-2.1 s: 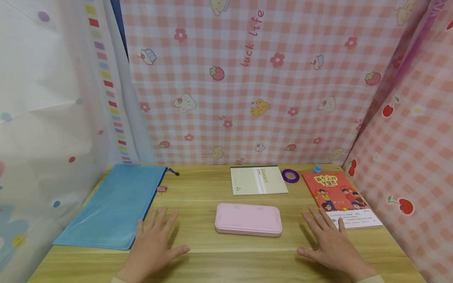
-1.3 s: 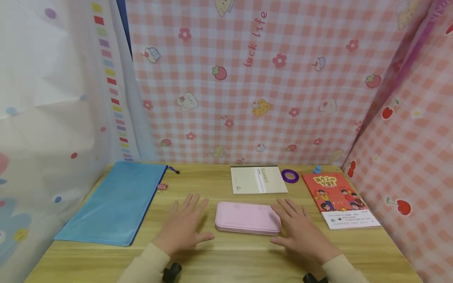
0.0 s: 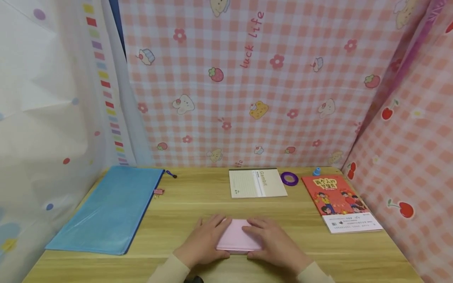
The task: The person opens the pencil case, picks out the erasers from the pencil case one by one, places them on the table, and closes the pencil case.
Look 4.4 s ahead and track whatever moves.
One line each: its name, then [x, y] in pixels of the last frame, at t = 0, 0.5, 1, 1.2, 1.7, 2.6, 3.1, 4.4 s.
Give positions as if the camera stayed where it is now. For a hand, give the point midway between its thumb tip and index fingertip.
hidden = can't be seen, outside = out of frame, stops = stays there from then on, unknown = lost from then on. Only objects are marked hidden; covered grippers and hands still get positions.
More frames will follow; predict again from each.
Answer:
left hand: [230, 231] [224, 235] [224, 236] [223, 236] [224, 236] [207, 233] [207, 232] unknown
right hand: [243, 237] [237, 241] [236, 240] [236, 240] [236, 239] [261, 238] [265, 219] [265, 202]

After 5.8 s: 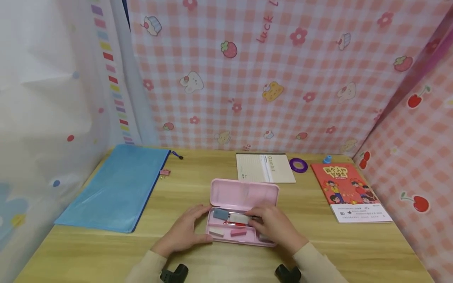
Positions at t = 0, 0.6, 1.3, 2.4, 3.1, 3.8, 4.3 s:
long white eraser: [239, 219] [239, 216] [290, 206] [309, 201] stops
right hand: [244, 215] [243, 214] [293, 202] [309, 197] [306, 197] [273, 202] [230, 211]

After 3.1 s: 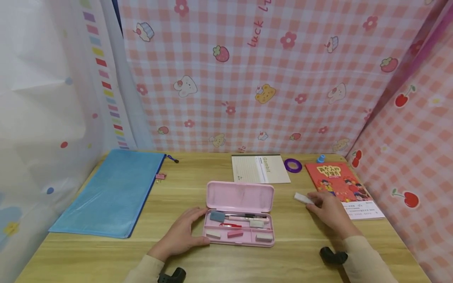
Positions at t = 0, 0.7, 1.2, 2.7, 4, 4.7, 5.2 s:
blue eraser: [217, 216] [217, 216] [217, 216] [215, 219] [287, 207] [295, 208] [296, 206]
right hand: [301, 197] [269, 202] [226, 213] [217, 214] [287, 201] [296, 201] [295, 201]

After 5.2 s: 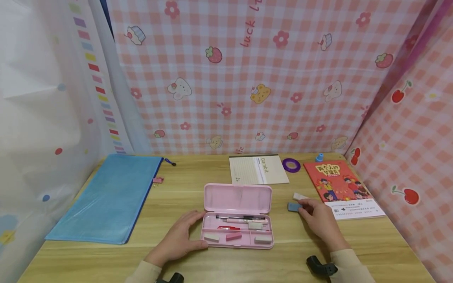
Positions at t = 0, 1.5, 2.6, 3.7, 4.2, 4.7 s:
right hand: [294, 202] [260, 216] [253, 223] stops

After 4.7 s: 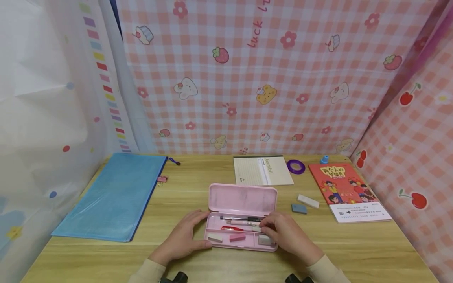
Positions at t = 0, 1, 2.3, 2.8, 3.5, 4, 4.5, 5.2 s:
small white eraser: [258, 228] [258, 229] [310, 224] [313, 226] [309, 220] stops
right hand: [258, 225] [258, 225] [306, 221] [310, 221] [306, 216] [285, 221] [262, 234] [261, 238]

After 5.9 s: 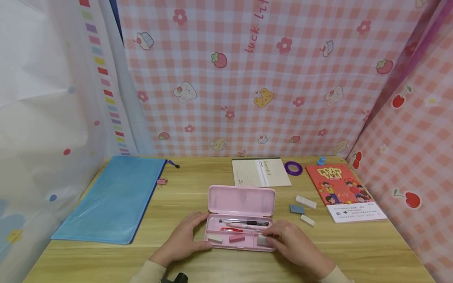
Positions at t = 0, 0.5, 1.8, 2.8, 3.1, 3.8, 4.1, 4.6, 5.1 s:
wide off-white eraser: [265, 241] [284, 231] [298, 234] stops
pink eraser: [237, 238] [237, 238] [237, 238] [236, 238] [235, 238] [237, 234] [254, 231] [306, 227] [322, 227]
right hand: [262, 232] [280, 225] [292, 226] [236, 233] [235, 234] [237, 230] [254, 227] [302, 222] [317, 223]

